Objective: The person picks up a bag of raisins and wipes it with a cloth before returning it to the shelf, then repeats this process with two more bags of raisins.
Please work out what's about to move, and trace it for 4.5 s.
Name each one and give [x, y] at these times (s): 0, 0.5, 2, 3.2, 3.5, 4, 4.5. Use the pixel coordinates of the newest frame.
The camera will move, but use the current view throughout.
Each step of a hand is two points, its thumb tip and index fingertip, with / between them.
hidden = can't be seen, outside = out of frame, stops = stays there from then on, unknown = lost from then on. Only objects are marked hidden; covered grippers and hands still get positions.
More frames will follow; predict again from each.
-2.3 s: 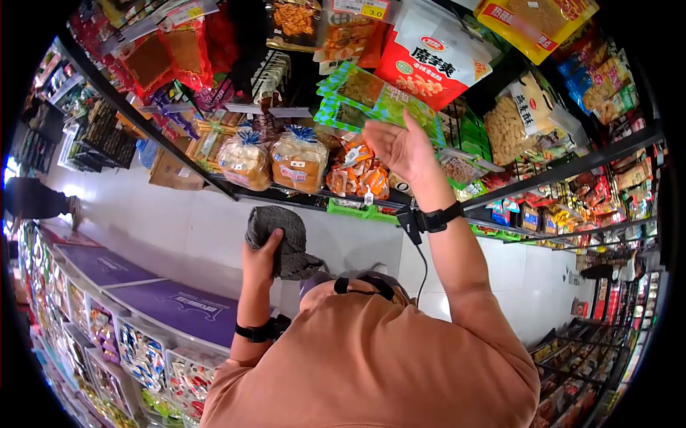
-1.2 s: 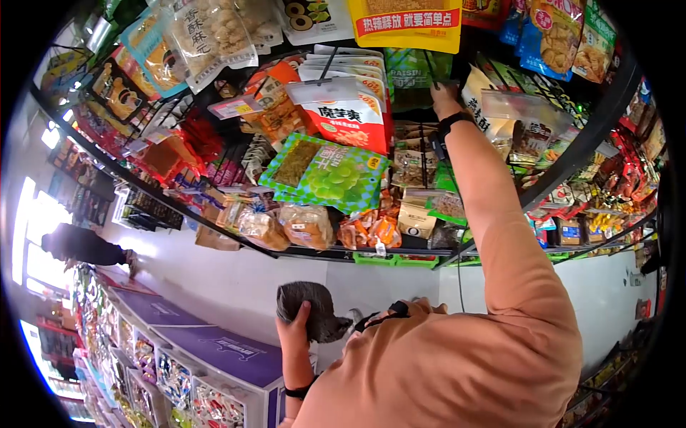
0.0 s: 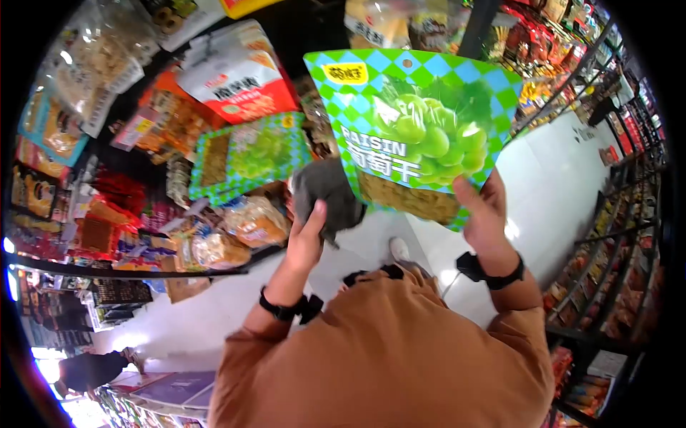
gray cloth: [326, 197] [406, 166] [371, 137] [402, 126] [465, 94] [443, 83] [458, 135]
green checkered raisin bag: [409, 134] [441, 156] [410, 108] [438, 125] [495, 124] [470, 144] [480, 97]
left hand: [319, 200]/[323, 181] [421, 174]/[427, 160] [403, 171]/[381, 130] [431, 164]/[419, 120] [486, 139]/[465, 85] [466, 107]/[458, 89] [491, 194]/[496, 142]
right hand: [455, 179]/[457, 142] [432, 227]/[460, 137] [418, 181]/[393, 102] [408, 162]/[402, 122] [483, 160]/[480, 87] [474, 174]/[462, 120] [445, 164]/[461, 102]

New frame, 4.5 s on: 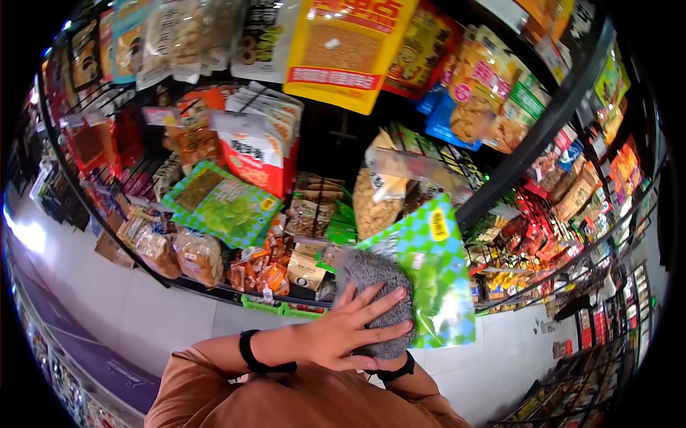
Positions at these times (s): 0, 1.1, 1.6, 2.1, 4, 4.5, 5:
gray cloth: [375, 302] [194, 297] [350, 302] [453, 324] [100, 246] [326, 336] [451, 338]
green checkered raisin bag: [420, 278] [240, 355] [373, 292] [473, 299] [106, 278] [380, 322] [454, 367]
left hand: [376, 361]/[406, 323] [188, 349]/[207, 313] [340, 343]/[364, 299] [440, 365]/[465, 316] [92, 272]/[128, 251] [297, 380]/[333, 372] [438, 369]/[462, 348]
right hand: [355, 318]/[400, 275] [212, 341]/[226, 282] [316, 346]/[358, 294] [421, 330]/[476, 297] [114, 343]/[93, 306] [334, 347]/[375, 315] [446, 360]/[472, 348]

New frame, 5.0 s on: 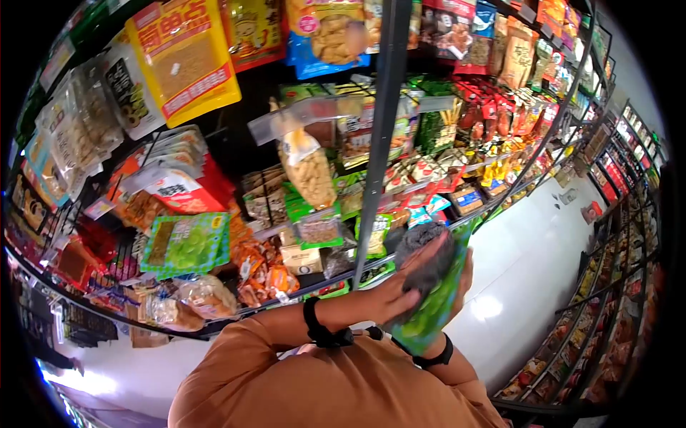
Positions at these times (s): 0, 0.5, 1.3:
gray cloth: [423, 262] [491, 283] [308, 325]
green checkered raisin bag: [439, 294] [520, 277] [233, 306]
left hand: [423, 302]/[444, 268] [490, 319]/[513, 283] [288, 304]/[324, 281]
right hand: [426, 289]/[451, 264] [488, 291]/[501, 278] [251, 344]/[251, 302]

